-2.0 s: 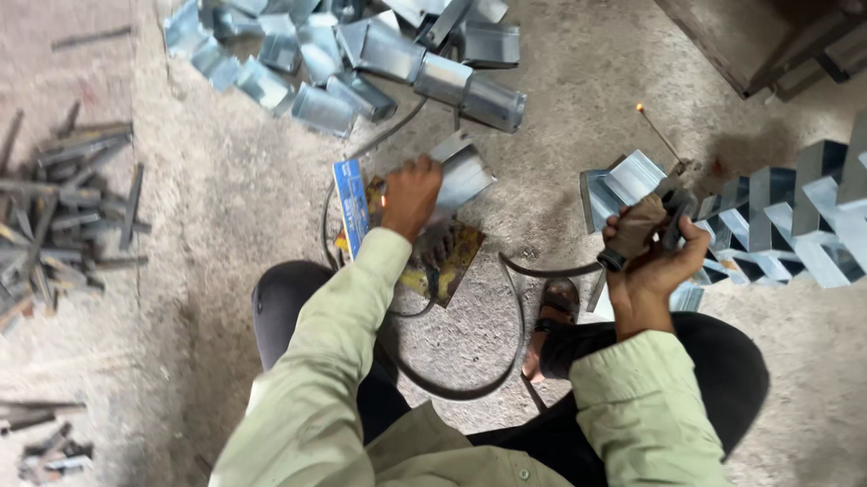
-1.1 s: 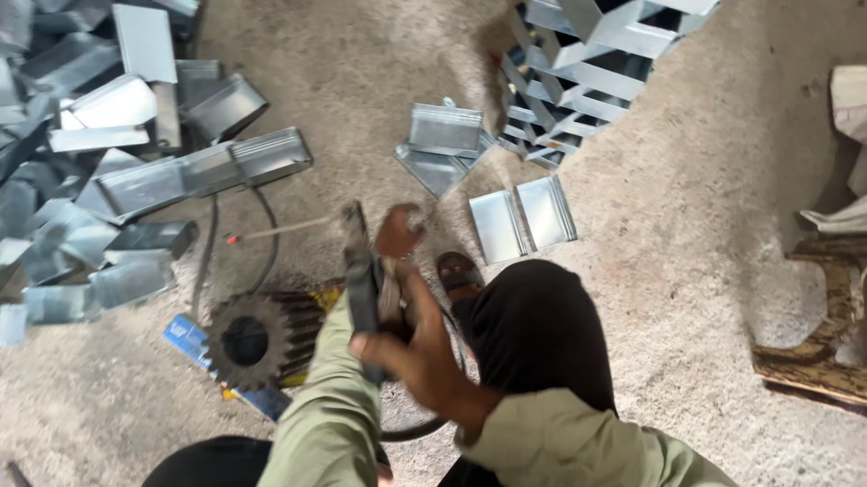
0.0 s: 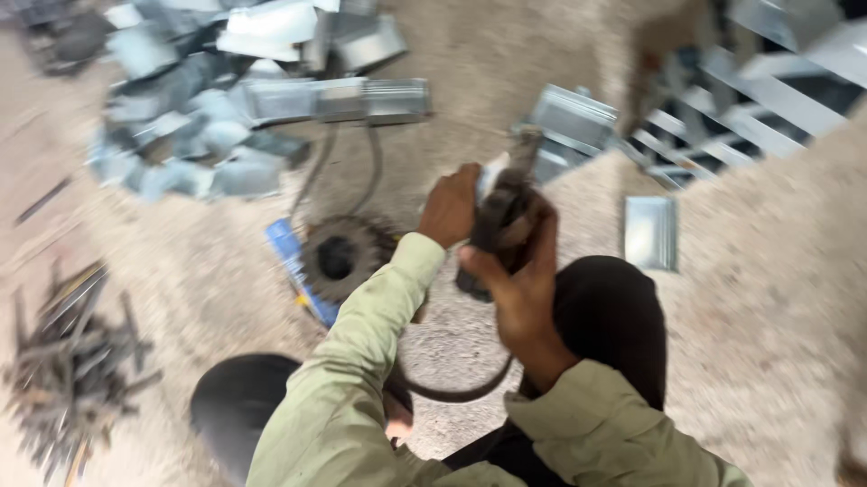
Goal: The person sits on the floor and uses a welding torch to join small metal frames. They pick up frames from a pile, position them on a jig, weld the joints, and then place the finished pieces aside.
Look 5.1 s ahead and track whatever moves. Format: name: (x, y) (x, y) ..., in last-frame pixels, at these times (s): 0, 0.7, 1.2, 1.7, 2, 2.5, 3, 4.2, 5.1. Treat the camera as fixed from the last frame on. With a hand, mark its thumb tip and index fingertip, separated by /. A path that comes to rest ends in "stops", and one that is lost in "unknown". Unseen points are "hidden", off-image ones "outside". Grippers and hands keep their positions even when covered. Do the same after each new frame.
welding electrode holder: (501, 219) (353, 320) (341, 315) (336, 315) (338, 316) (336, 319) (297, 340) (280, 360) (284, 341)
small galvanized metal frame: (490, 179) (252, 373) (237, 362) stops
left hand: (474, 211)/(471, 171) (291, 338)/(255, 294) (161, 353)/(137, 341) (169, 348)/(154, 336) (169, 348)/(154, 336) (169, 345)/(155, 338) (116, 374)/(85, 372) (118, 375)/(90, 377) (123, 375)/(93, 377)
right hand: (465, 254)/(515, 193) (352, 345)/(351, 296) (344, 344)/(332, 288) (339, 343)/(328, 292) (343, 344)/(331, 291) (344, 349)/(326, 299) (306, 366)/(285, 325) (295, 385)/(268, 341) (297, 364)/(273, 330)

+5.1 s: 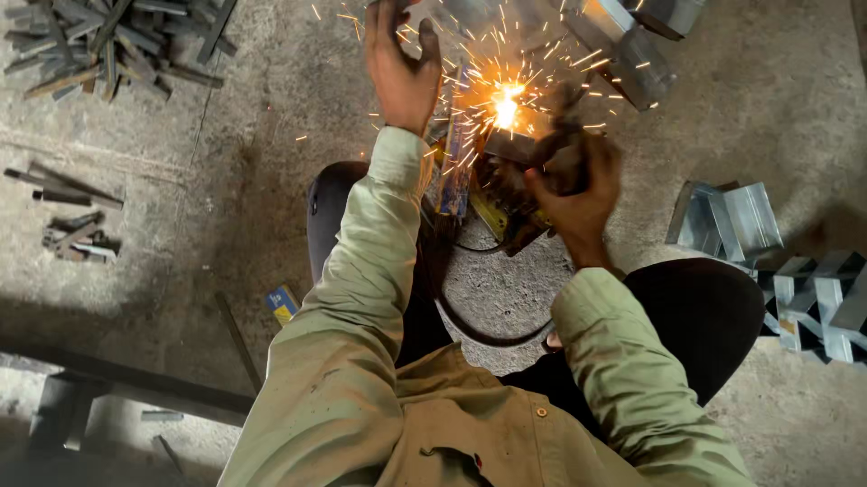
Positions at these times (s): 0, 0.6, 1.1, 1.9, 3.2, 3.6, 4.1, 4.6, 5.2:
welding electrode holder: (565, 149) (664, 172) (675, 174) (634, 174) (621, 173) (594, 164) (559, 151) (523, 143) (521, 138)
small galvanized metal frame: (531, 142) (543, 107) (543, 115) (563, 103) (548, 98) (546, 108) stops
left hand: (423, 29)/(412, 1) (519, 119)/(534, 106) (530, 107)/(527, 64) (538, 136)/(546, 114) (543, 151)/(544, 117) (532, 158)/(535, 138) (534, 197)/(536, 177) stops
right hand: (533, 173)/(584, 133) (626, 186)/(695, 158) (634, 185)/(709, 160) (599, 193)/(662, 158) (590, 190)/(630, 148) (594, 186)/(653, 147) (534, 181)/(581, 133) (507, 173)/(539, 121) (499, 169)/(532, 115)

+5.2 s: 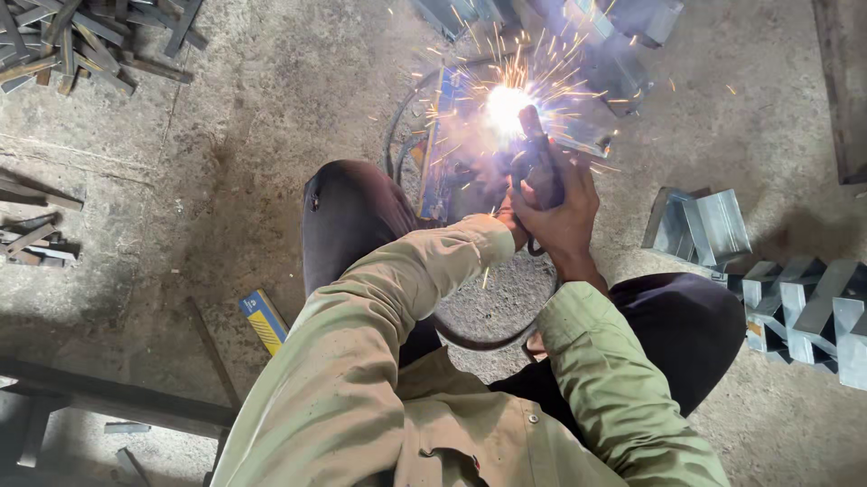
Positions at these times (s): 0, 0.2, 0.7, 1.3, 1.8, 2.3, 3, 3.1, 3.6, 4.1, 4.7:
welding electrode holder: (538, 162) (537, 162) (702, 171) (730, 247) outside outside (839, 289) (819, 271) (666, 206) (648, 192) (641, 189)
small galvanized metal frame: (558, 135) (561, 133) (534, 136) hidden hidden hidden hidden hidden hidden hidden hidden
small galvanized metal frame: (697, 331) (697, 331) (697, 331) (697, 331) (697, 331) (657, 318) (691, 197) (700, 154) (594, 159) (594, 149) (594, 149)
left hand: (538, 218)/(542, 194) (539, 217)/(544, 192) (544, 143)/(549, 126) outside (632, 285)/(664, 282) (610, 304)/(613, 304) (650, 198)/(666, 178) (638, 174)/(647, 136) (558, 165)/(585, 113) (504, 57)/(511, 35) (504, 51)/(513, 37)
right hand: (514, 191)/(550, 140) (515, 190)/(552, 141) (698, 173)/(728, 168) (746, 235)/(772, 238) outside outside (801, 286)/outside (782, 271)/(859, 258) (636, 211)/(695, 195) (615, 209)/(676, 178) (607, 204)/(672, 172)

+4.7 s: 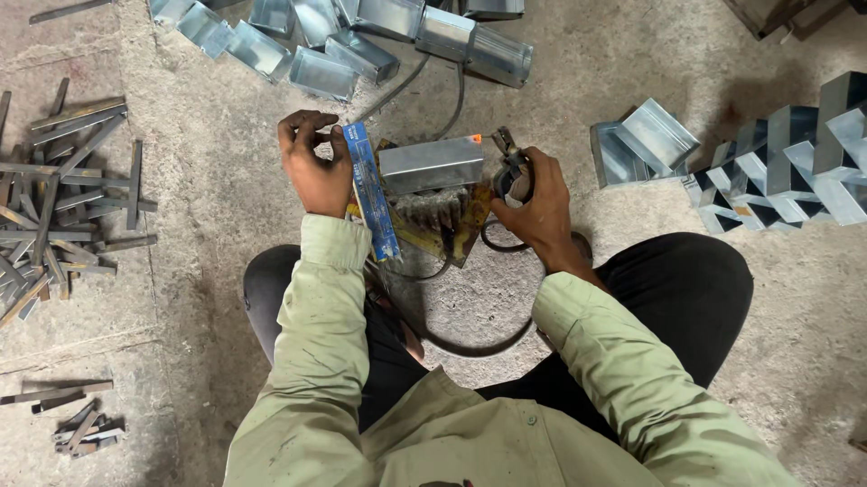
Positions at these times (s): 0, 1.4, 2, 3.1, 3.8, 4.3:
welding electrode holder: (512, 173) (481, 169) (435, 188) (545, 136) (575, 143) (557, 152)
small galvanized metal frame: (431, 165) (431, 165) (431, 165) (452, 167) (437, 147) (457, 153)
left hand: (337, 131)/(335, 119) (317, 128)/(313, 115) (304, 132)/(299, 120) (463, 176)/(455, 134) (413, 142)/(413, 126) (454, 165)/(455, 155)
right hand: (495, 198)/(526, 148) (469, 210)/(495, 145) (440, 234)/(445, 171) (524, 171)/(571, 129) (548, 173)/(604, 134) (525, 188)/(577, 138)

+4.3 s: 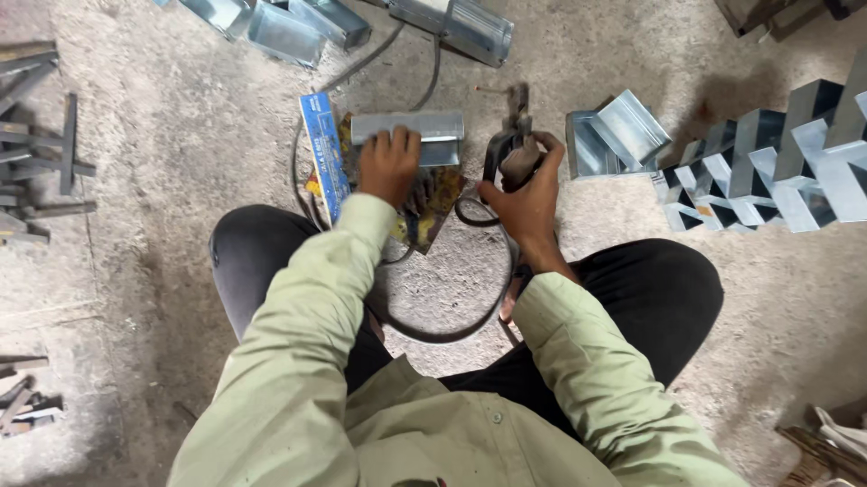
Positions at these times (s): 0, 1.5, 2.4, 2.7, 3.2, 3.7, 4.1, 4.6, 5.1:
welding electrode holder: (513, 146) (491, 156) (509, 144) (461, 154) (380, 175) (376, 166) (445, 125) (530, 74) (622, 97)
small galvanized metal frame: (408, 138) (405, 130) (404, 134) (409, 144) (420, 138) (428, 120) (405, 119) (369, 116) outside
left hand: (407, 149)/(408, 137) (422, 174)/(412, 155) (415, 181)/(419, 149) (437, 193)/(441, 162) (446, 199)/(443, 172) (449, 202)/(443, 179) (451, 196)/(439, 176) (386, 110)/(386, 91) outside
right hand: (478, 182)/(535, 132) (473, 201)/(512, 141) (472, 184)/(530, 132) (441, 196)/(477, 136) (387, 215)/(390, 155) (381, 206)/(384, 141) (397, 199)/(398, 143) (507, 96)/(551, 64) (613, 106)/(645, 88)

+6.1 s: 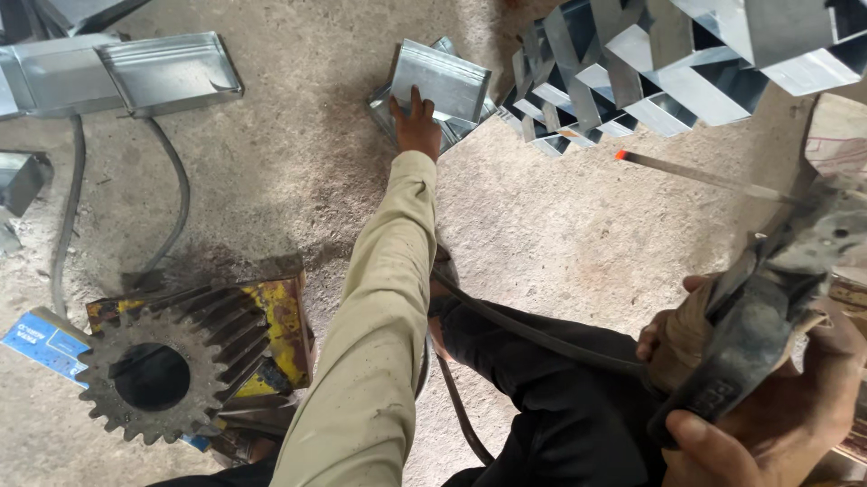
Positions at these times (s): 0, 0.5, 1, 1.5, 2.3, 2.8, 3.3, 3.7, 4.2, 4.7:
welding electrode holder: (752, 318) (742, 457) outside outside outside outside outside outside outside outside
small galvanized metal frame: (439, 81) (328, 203) outside outside outside stops
left hand: (431, 126)/(430, 124) (348, 207)/(298, 151) (137, 448)/(82, 417) outside outside outside outside outside outside outside
right hand: (669, 388)/(797, 273) outside/(776, 436) outside outside outside/(150, 472) outside/(144, 485) outside/(146, 478) outside outside outside

